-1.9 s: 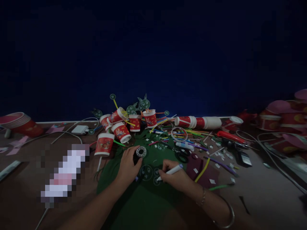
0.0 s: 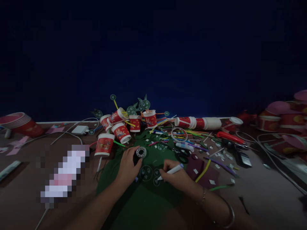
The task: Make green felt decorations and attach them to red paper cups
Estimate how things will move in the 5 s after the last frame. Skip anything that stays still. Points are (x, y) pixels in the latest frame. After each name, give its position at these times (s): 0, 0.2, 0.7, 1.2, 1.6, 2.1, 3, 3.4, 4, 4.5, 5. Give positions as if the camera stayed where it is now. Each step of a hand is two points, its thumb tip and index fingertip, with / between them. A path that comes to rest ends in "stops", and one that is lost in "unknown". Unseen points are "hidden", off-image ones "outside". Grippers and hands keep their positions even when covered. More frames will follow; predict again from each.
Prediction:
white marker pen: (171, 172) (172, 171) (170, 174) (173, 166) (172, 167) (173, 167) (172, 167) (171, 168) (173, 166) (167, 154) (172, 149)
dark thread spool with white end: (140, 153) (140, 153) (140, 154) (140, 155) (140, 155) (140, 155) (140, 154) (140, 154) (140, 154) (139, 154) (146, 161)
green felt sheet: (144, 183) (144, 183) (144, 183) (144, 183) (144, 183) (144, 183) (144, 183) (144, 183) (144, 183) (141, 178) (141, 177)
left hand: (139, 158)/(140, 148) (139, 158)/(140, 148) (139, 158)/(140, 148) (140, 158)/(140, 148) (139, 158)/(140, 148) (140, 158)/(140, 148) (140, 158)/(140, 148) (140, 159)/(140, 148) (140, 158)/(140, 148) (139, 158)/(138, 147) (147, 164)/(146, 154)
right hand: (161, 171)/(167, 174) (162, 171)/(168, 174) (160, 172)/(166, 175) (163, 164)/(167, 167) (162, 165)/(167, 168) (163, 165)/(168, 168) (161, 166)/(167, 169) (160, 167)/(166, 169) (162, 165)/(167, 168) (158, 154)/(163, 156) (163, 145)/(168, 150)

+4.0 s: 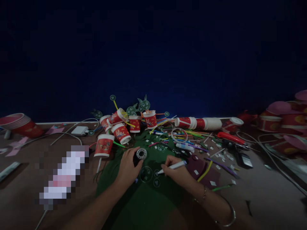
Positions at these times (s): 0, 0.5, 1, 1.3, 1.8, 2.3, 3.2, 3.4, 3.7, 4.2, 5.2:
white marker pen: (173, 167) (167, 155) (172, 149) (174, 147) (174, 165) (174, 168) (172, 165) (172, 164) (173, 162) (174, 163) (174, 166)
dark thread spool with white end: (140, 155) (139, 155) (146, 162) (144, 159) (146, 152) (144, 150) stops
green felt sheet: (144, 184) (141, 180) (141, 178) stops
left hand: (140, 159)/(140, 149) (139, 159)/(138, 147) (147, 165)/(146, 155) (146, 163)/(144, 153) (147, 157)/(148, 146) (146, 155)/(145, 145) stops
right hand: (163, 166)/(167, 169) (158, 155)/(163, 156) (163, 146)/(169, 150) (167, 141)/(169, 149) (163, 165)/(168, 166) (163, 168)/(169, 171) (162, 164)/(167, 167) (162, 162)/(167, 165) (162, 161)/(166, 163) (164, 161)/(168, 165) (166, 165)/(170, 168)

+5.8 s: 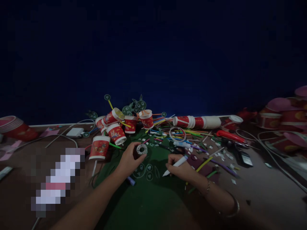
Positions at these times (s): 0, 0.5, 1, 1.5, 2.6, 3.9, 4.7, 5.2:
right hand: (166, 166)/(171, 169) (166, 165)/(171, 168) (165, 160)/(170, 164) (165, 159)/(169, 163) (169, 167)/(172, 168) (162, 168)/(166, 170) (163, 166)/(168, 168) (163, 169)/(168, 171)

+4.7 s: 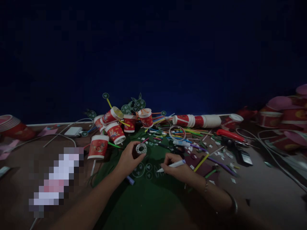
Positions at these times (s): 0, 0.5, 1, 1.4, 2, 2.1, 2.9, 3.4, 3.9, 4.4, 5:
right hand: (162, 165)/(167, 168) (162, 168)/(167, 170) (167, 162)/(172, 165) (166, 164)/(171, 167) (166, 161)/(170, 164) (166, 160)/(170, 164) (168, 163)/(172, 165) stops

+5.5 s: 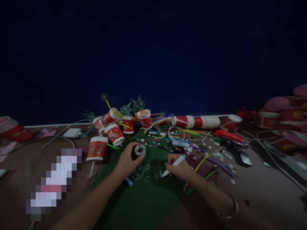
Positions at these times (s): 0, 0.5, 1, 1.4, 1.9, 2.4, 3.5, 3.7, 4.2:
right hand: (165, 164)/(171, 166) (162, 165)/(166, 168) (161, 168)/(166, 170) (161, 164)/(166, 168) (162, 165)/(167, 168) (156, 170)/(162, 169) (162, 168)/(166, 170) stops

